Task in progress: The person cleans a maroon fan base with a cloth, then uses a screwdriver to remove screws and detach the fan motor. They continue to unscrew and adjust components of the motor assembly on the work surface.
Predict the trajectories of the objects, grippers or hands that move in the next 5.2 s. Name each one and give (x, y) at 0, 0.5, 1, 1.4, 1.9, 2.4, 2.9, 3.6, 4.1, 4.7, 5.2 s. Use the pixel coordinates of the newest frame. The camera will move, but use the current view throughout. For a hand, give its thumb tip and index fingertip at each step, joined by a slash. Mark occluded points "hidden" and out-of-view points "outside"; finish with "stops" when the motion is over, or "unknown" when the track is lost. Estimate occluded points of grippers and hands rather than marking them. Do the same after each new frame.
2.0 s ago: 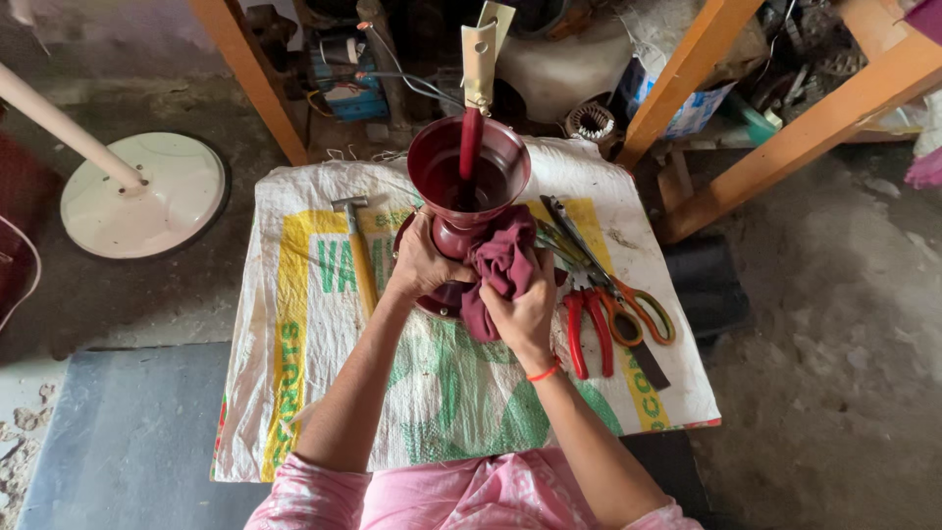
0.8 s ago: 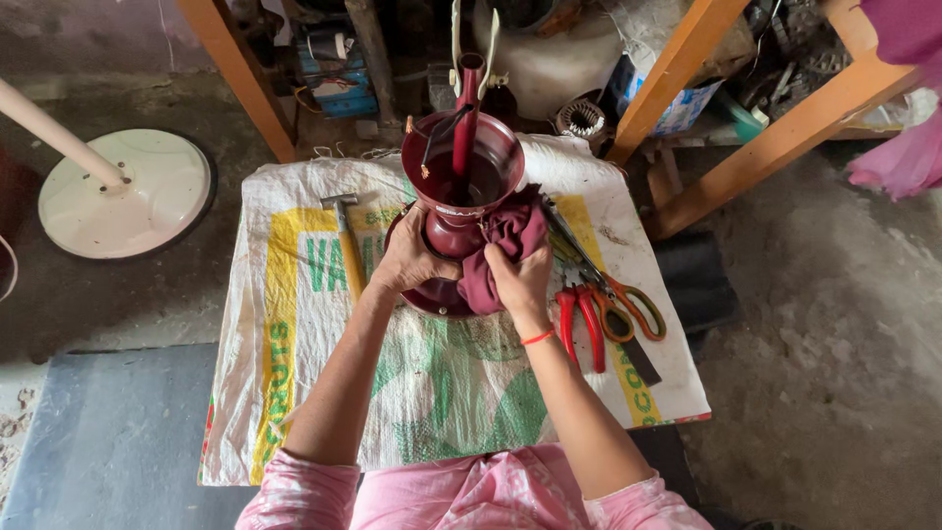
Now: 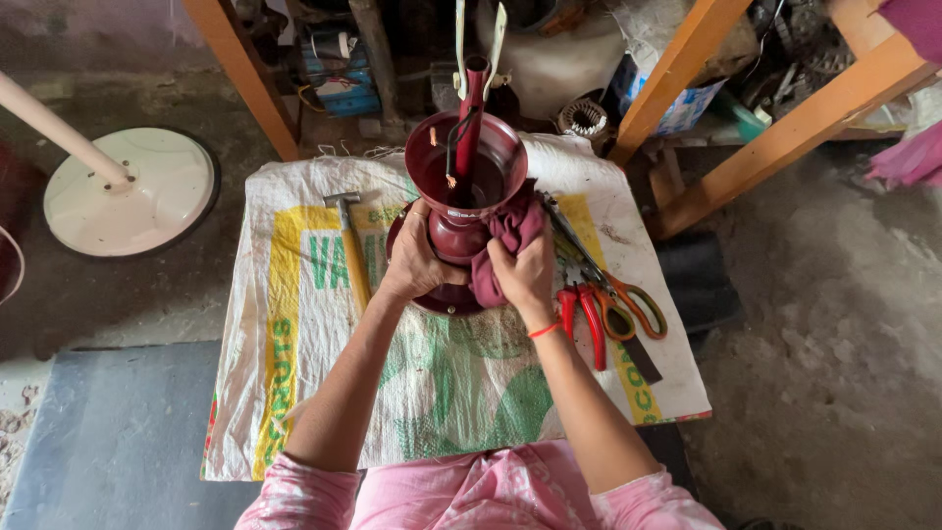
maroon cloth: (509, 236) (521, 261) (500, 253) (515, 246) (505, 244) (541, 238) (510, 231) (499, 259) (489, 243) (563, 237) (548, 260)
left hand: (479, 278)/(447, 192) (476, 274)/(421, 208) (473, 267)/(455, 185) (481, 273)/(447, 184) (489, 258)/(435, 188) (470, 283)/(416, 206) (473, 273)/(446, 183) (473, 267)/(443, 183) (470, 233)/(444, 187) (458, 275)/(430, 180) (504, 116)/(497, 41)
right hand: (495, 238)/(521, 200) (502, 264)/(523, 234) (472, 252)/(507, 220) (502, 213)/(499, 197) (487, 245)/(524, 207) (532, 227)/(531, 218) (497, 228)/(518, 189) (478, 269)/(490, 248) (452, 239)/(473, 250) (536, 264)/(587, 216) (490, 46)/(515, 1)

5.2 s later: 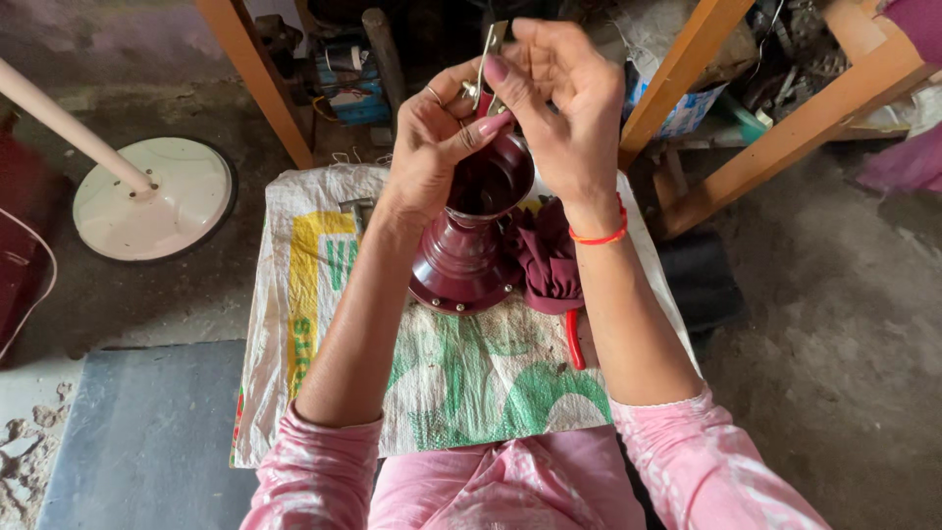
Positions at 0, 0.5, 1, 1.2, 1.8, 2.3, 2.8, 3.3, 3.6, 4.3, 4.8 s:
maroon cloth: (549, 258) (549, 258) (549, 258) (549, 258) (575, 234) stops
left hand: (504, 124)/(497, 58) (493, 137)/(478, 92) (492, 135)/(470, 90) (492, 142)/(459, 88) (486, 136)/(440, 82) (412, 211)/(393, 192) (413, 243)/(389, 231) stops
right hand: (491, 63)/(513, 25) (485, 87)/(482, 68) (462, 83)/(473, 50) (529, 105)/(566, 55) (527, 224)/(537, 221) (523, 223)/(533, 225) (528, 223)/(532, 214) stops

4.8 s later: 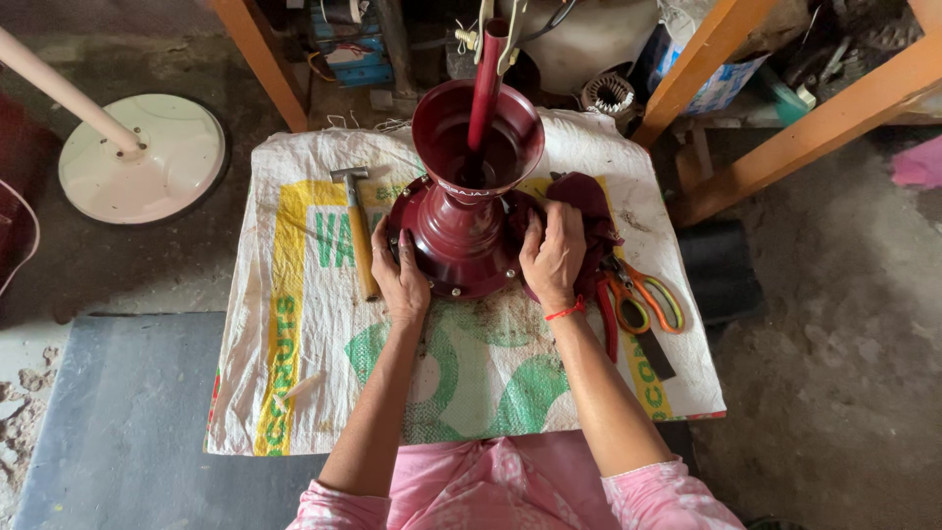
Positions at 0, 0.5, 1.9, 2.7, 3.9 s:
maroon cloth: (589, 222) (585, 225) (558, 257) (570, 270) (578, 269)
left hand: (402, 232)/(385, 214) (396, 233)/(384, 214) (392, 230)/(383, 214) (393, 232)/(385, 217) (403, 271)/(371, 256)
right hand: (532, 215)/(541, 207) (527, 226)/(523, 212) (485, 296)/(472, 285) (519, 301)/(500, 300) (525, 263)/(523, 247)

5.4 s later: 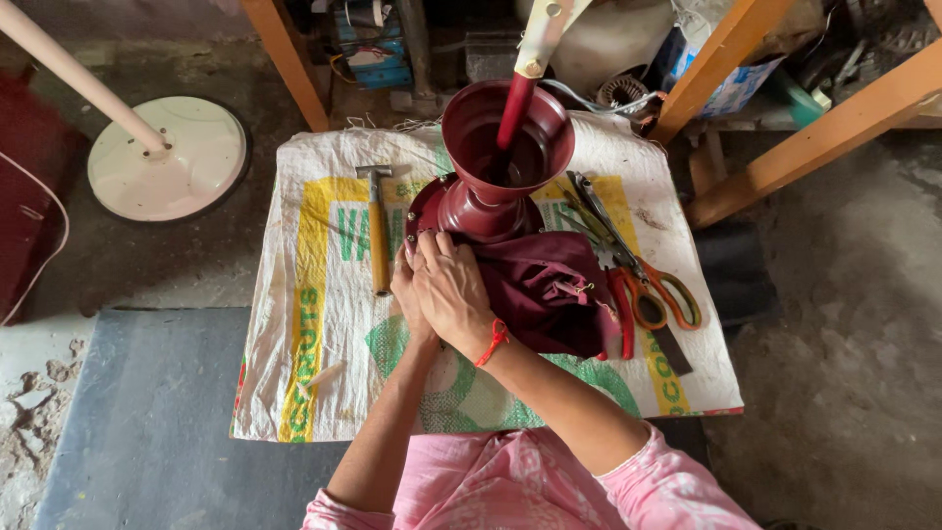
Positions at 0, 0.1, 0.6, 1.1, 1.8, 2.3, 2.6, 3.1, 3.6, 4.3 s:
maroon ceiling fan motor with downrod: (493, 194) (495, 194) (491, 193) (490, 180) (482, 191) (479, 204) (478, 210) (481, 207) (484, 203) (484, 195)
maroon cloth: (542, 287) (546, 287) (581, 296) (569, 303) (563, 290) (541, 278) (543, 292) (573, 287) (565, 296) (550, 282)
left hand: (426, 253)/(416, 240) (414, 250)/(413, 236) (408, 243)/(406, 237) (410, 215)/(413, 223) (431, 241)/(391, 236) (403, 233)/(393, 217) (402, 239)/(392, 219) (408, 238)/(396, 219) (409, 239)/(398, 220) (426, 234)/(397, 220)
right hand: (419, 273)/(427, 261) (427, 277)/(425, 249) (513, 297)/(485, 289) (568, 247)/(547, 231) (596, 235)/(605, 219) (519, 208)/(515, 198) (528, 231)/(524, 208) (492, 299)/(495, 276) (472, 304)/(452, 278) (467, 255)/(443, 227)

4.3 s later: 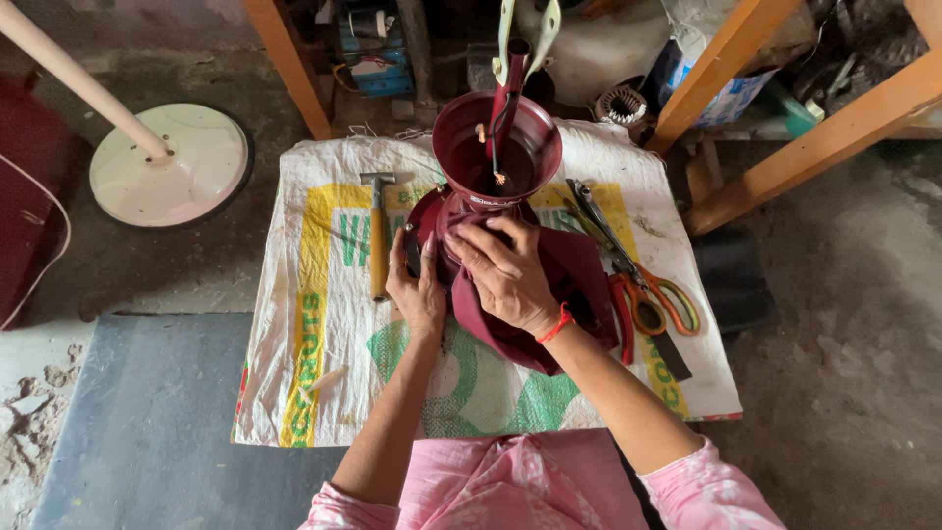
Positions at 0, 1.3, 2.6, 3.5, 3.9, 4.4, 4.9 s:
maroon ceiling fan motor with downrod: (486, 203) (481, 214) (480, 216) (484, 218) (485, 219) (493, 224) (487, 234)
maroon cloth: (552, 291) (544, 278) (565, 265) (577, 322) (553, 274) (546, 283) (550, 290)
left hand: (428, 242)/(399, 228) (413, 244)/(400, 226) stops
right hand: (470, 263)/(446, 236) (543, 213)/(528, 202) (556, 213)/(558, 189) (505, 320)/(504, 291) (526, 193)/(524, 160) (537, 211)/(539, 201) (539, 221)/(542, 220)

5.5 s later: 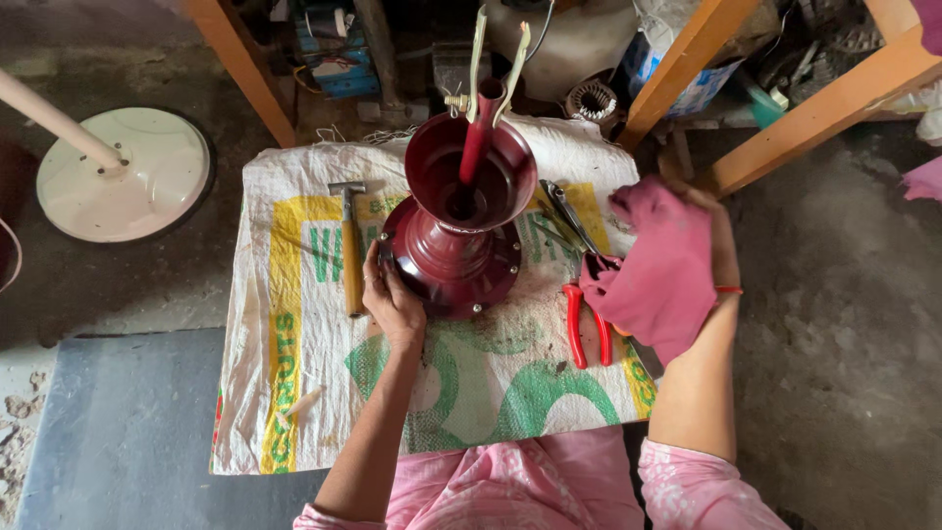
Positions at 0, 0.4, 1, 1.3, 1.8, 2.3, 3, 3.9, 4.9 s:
maroon cloth: (655, 269) (558, 353) stops
yellow-green screwdriver: (553, 233) (552, 232) (549, 231) (521, 290) (484, 305) (474, 315) (480, 312) (483, 304) (491, 293)
left hand: (386, 262)/(375, 242) (383, 266)/(373, 245) (382, 263)/(372, 242) (382, 264)/(371, 245) (386, 265)/(371, 244) (417, 272)/(372, 244) (472, 299)/(408, 216) (472, 294)/(394, 219) (475, 285)/(391, 220)
right hand: (672, 204)/(643, 199) (536, 240)/(541, 254) (558, 238)/(568, 225) (541, 291)/(544, 272) (510, 290)/(503, 295) (478, 306)/(479, 296) (487, 263)/(497, 290) (523, 255)/(521, 294) (539, 234)/(522, 265)

